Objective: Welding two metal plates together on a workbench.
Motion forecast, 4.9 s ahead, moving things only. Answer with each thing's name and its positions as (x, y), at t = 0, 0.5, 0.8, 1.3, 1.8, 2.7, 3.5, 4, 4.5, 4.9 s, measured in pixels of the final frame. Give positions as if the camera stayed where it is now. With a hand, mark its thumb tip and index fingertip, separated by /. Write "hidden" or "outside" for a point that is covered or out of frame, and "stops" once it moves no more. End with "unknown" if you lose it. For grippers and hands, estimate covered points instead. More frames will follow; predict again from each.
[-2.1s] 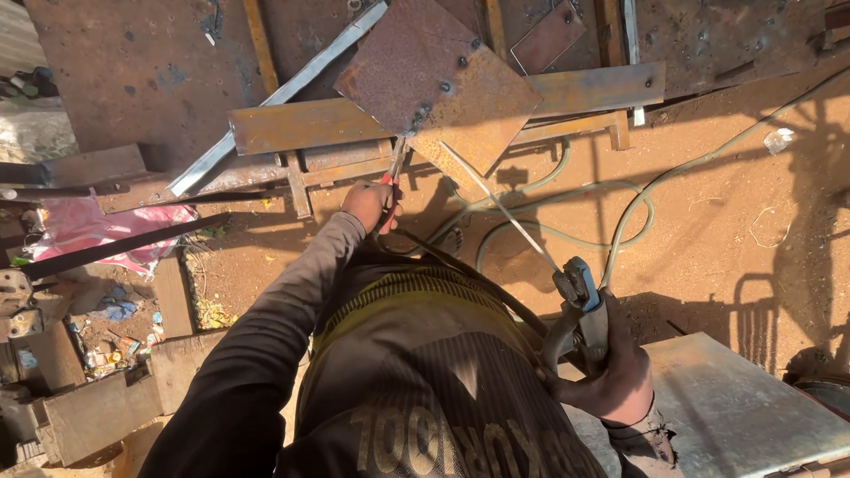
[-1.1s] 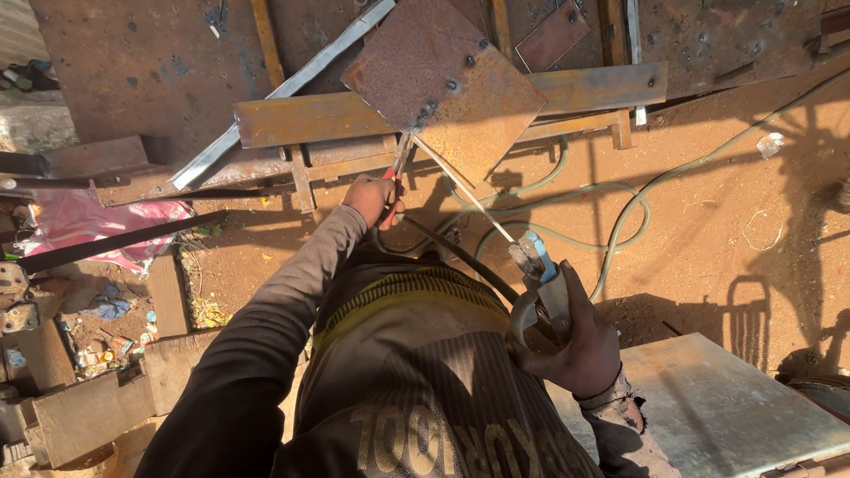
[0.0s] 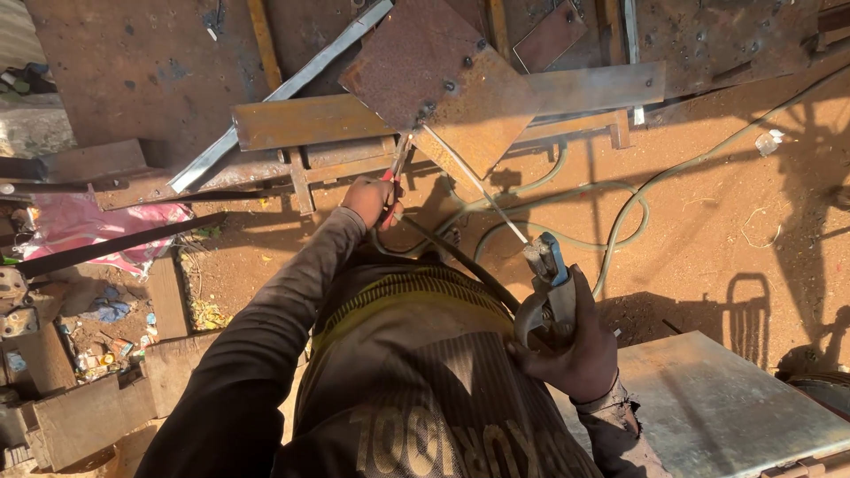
electrode holder with welding rod: (554, 289) (558, 286) (565, 286) (596, 274) (733, 266) outside outside outside outside (726, 101)
red-handled pliers: (393, 173) (395, 171) (395, 172) (371, 178) (343, 55) outside (386, 68) (399, 115) (399, 140) (375, 148)
left hand: (390, 185)/(400, 196) (392, 184)/(401, 197) (391, 183)/(400, 194) (366, 190)/(381, 186) (370, 78)/(359, 91) (386, 9)/(370, 15) unknown
right hand: (512, 343)/(578, 267) (513, 338)/(578, 266) (515, 339)/(580, 264) (532, 319)/(598, 262) (640, 286)/(695, 273) (796, 86)/(803, 95) outside outside (841, 28)/outside (659, 127)/(687, 119)

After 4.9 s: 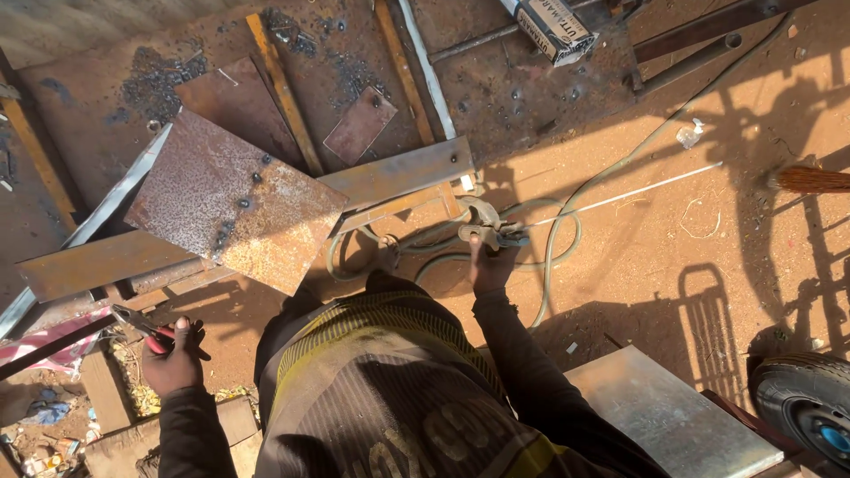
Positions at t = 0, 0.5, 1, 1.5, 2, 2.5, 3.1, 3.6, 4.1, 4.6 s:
electrode holder with welding rod: (491, 232) (435, 258) (434, 246) (388, 279) stops
red-handled pliers: (146, 329) (146, 314) (144, 312) (162, 306) (118, 301) (86, 273) (85, 237) (69, 239) (41, 253) (73, 255)
tack-welded pair of rusty plates: (238, 203) (238, 203) (238, 203) (269, 206) (296, 207) (230, 267) (191, 263) (162, 263) (155, 272) (155, 272)
reddish rectangular steel plate: (239, 109) (239, 109) (239, 109) (239, 109) (239, 109) (239, 109) (239, 109) (239, 109) (239, 109) (314, 129)
left hand: (179, 323)/(175, 330) (167, 318)/(165, 320) (166, 321)/(163, 322) (166, 322)/(168, 320) (113, 322)/(118, 319) (80, 301)/(79, 296) (98, 263)/(72, 268) (67, 262)/(52, 269) (31, 270)/(23, 279) (53, 265)/(43, 272)
right hand: (474, 237)/(504, 224) (428, 249)/(470, 245) (427, 239)/(440, 239) (313, 265)/(317, 255) (345, 271)/(365, 279) (303, 263)/(318, 266) (255, 248)/(262, 208) (258, 255)/(269, 220) (283, 197)/(293, 177) (329, 173)/(350, 144)

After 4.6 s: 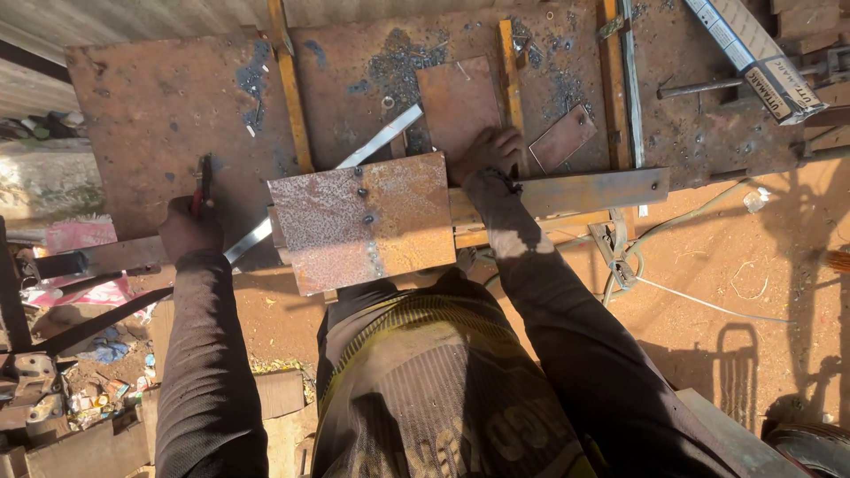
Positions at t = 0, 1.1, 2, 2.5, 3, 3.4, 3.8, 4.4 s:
reddish rectangular steel plate: (461, 109) (483, 113) (450, 108) (454, 86) (516, 211) (510, 208) (499, 218) (499, 218)
left hand: (209, 197)/(197, 202) (435, 294)/(442, 269) (444, 271)/(451, 249) (443, 274)/(452, 252) (441, 264)/(442, 198) (453, 270)/(453, 197) (456, 279)/(457, 204) (465, 278)/(454, 205)
right hand: (468, 155)/(499, 130) (463, 158)/(457, 131) (447, 139)/(433, 107) (475, 93)/(469, 75) (542, 223)/(538, 215) (529, 216)/(535, 197) (528, 223)/(533, 210) (524, 226)/(539, 209)

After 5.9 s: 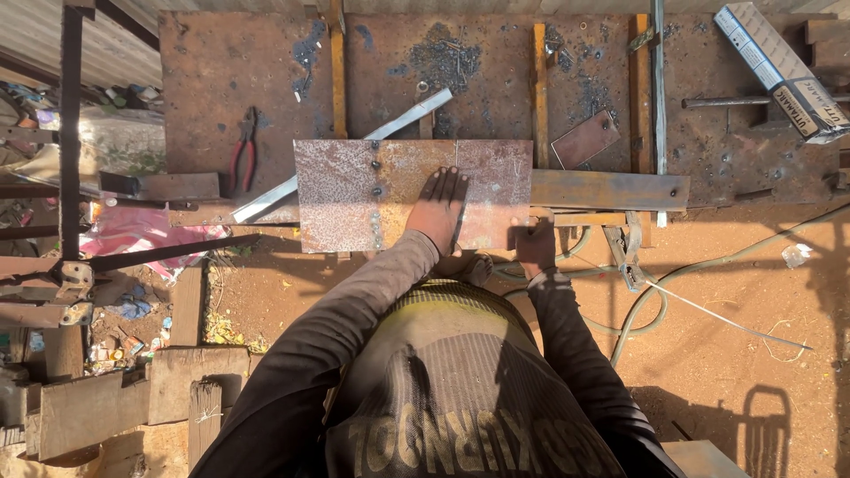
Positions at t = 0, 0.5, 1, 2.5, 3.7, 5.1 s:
reddish rectangular steel plate: (493, 194) (493, 193) (494, 194) (520, 106) (434, 83) (527, 166)
left hand: (455, 234)/(458, 175) (455, 243)/(455, 177) (451, 227)/(456, 176) (433, 234)/(450, 200) (453, 230)/(454, 208) (455, 221)/(471, 188)
right hand: (515, 222)/(527, 215) (510, 228)/(518, 227) (507, 221)/(510, 228) (587, 80)/(575, 89) (423, 12)/(429, 13) (554, 204)/(548, 198)

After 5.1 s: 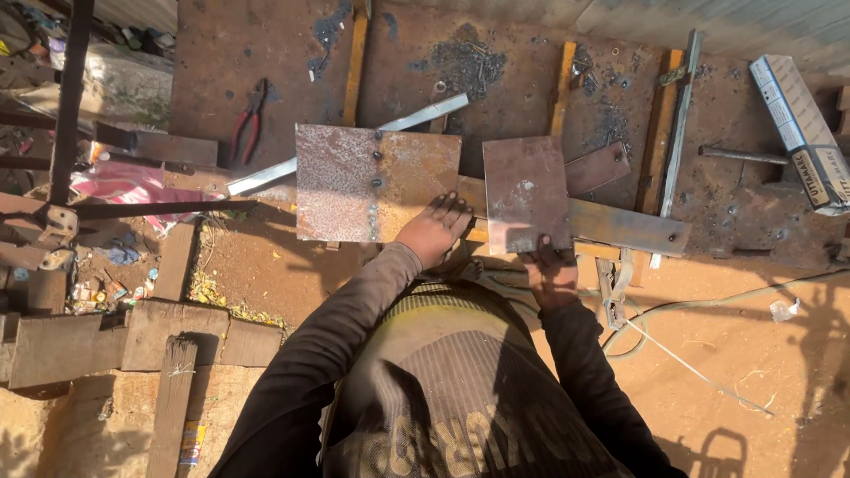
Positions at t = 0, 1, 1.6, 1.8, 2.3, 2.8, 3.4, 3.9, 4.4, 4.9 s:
tack-welded pair of rusty plates: (376, 185) (396, 190) (395, 176) (394, 174) (401, 172) (396, 175) (398, 173) (399, 173) (397, 169) (405, 160)
reddish rectangular steel plate: (527, 194) (513, 196) (515, 188) (514, 186) (517, 185) (517, 187) (516, 184) stops
left hand: (447, 237)/(468, 207) (458, 243)/(474, 209) (459, 238)/(475, 211) (461, 238)/(475, 208) (471, 241)/(477, 196) (471, 244)/(476, 197) (471, 241)/(476, 197) (471, 238)/(479, 196) (468, 228)/(478, 189) (465, 222)/(480, 197)
right hand: (548, 237)/(543, 230) (522, 246)/(520, 246) (524, 238)/(521, 238) (527, 236)/(515, 230) (525, 237)/(511, 234) (526, 237)/(515, 249) (526, 232)/(514, 227) (528, 231)/(519, 228) (527, 224)/(518, 224) (524, 228)/(514, 231)

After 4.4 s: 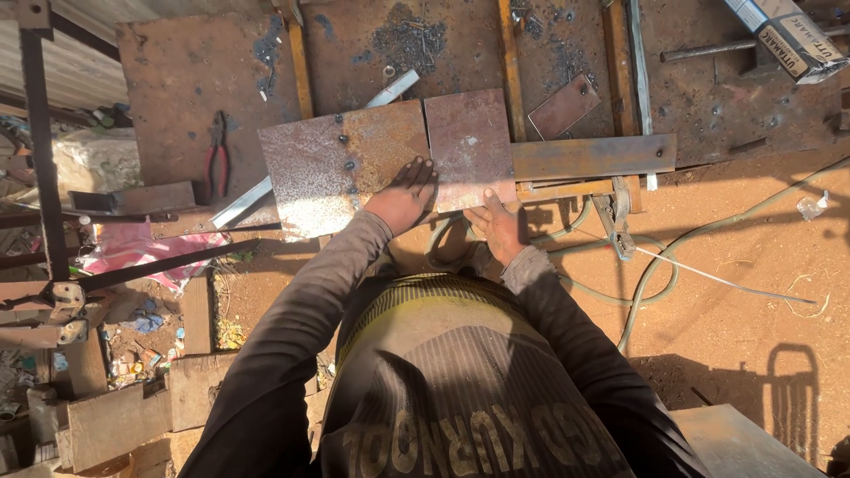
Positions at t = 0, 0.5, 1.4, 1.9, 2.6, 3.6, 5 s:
tack-welded pair of rusty plates: (348, 170) (351, 159) (345, 158) (346, 159) (346, 159) (355, 147) (350, 137)
reddish rectangular steel plate: (470, 150) (473, 150) (466, 149) (466, 150) (468, 149) (476, 137) (474, 128)
left hand: (432, 209)/(432, 169) (426, 204)/(434, 176) (425, 209)/(427, 213) (427, 209)/(426, 213) (429, 208)/(424, 213) (437, 178)/(442, 126) (437, 169)/(436, 120)
right hand: (490, 190)/(486, 195) (487, 196)/(484, 201) (483, 196)/(475, 203) (480, 196)/(476, 200) (478, 196)/(473, 200) (473, 190)/(470, 192) (450, 184)/(450, 189)

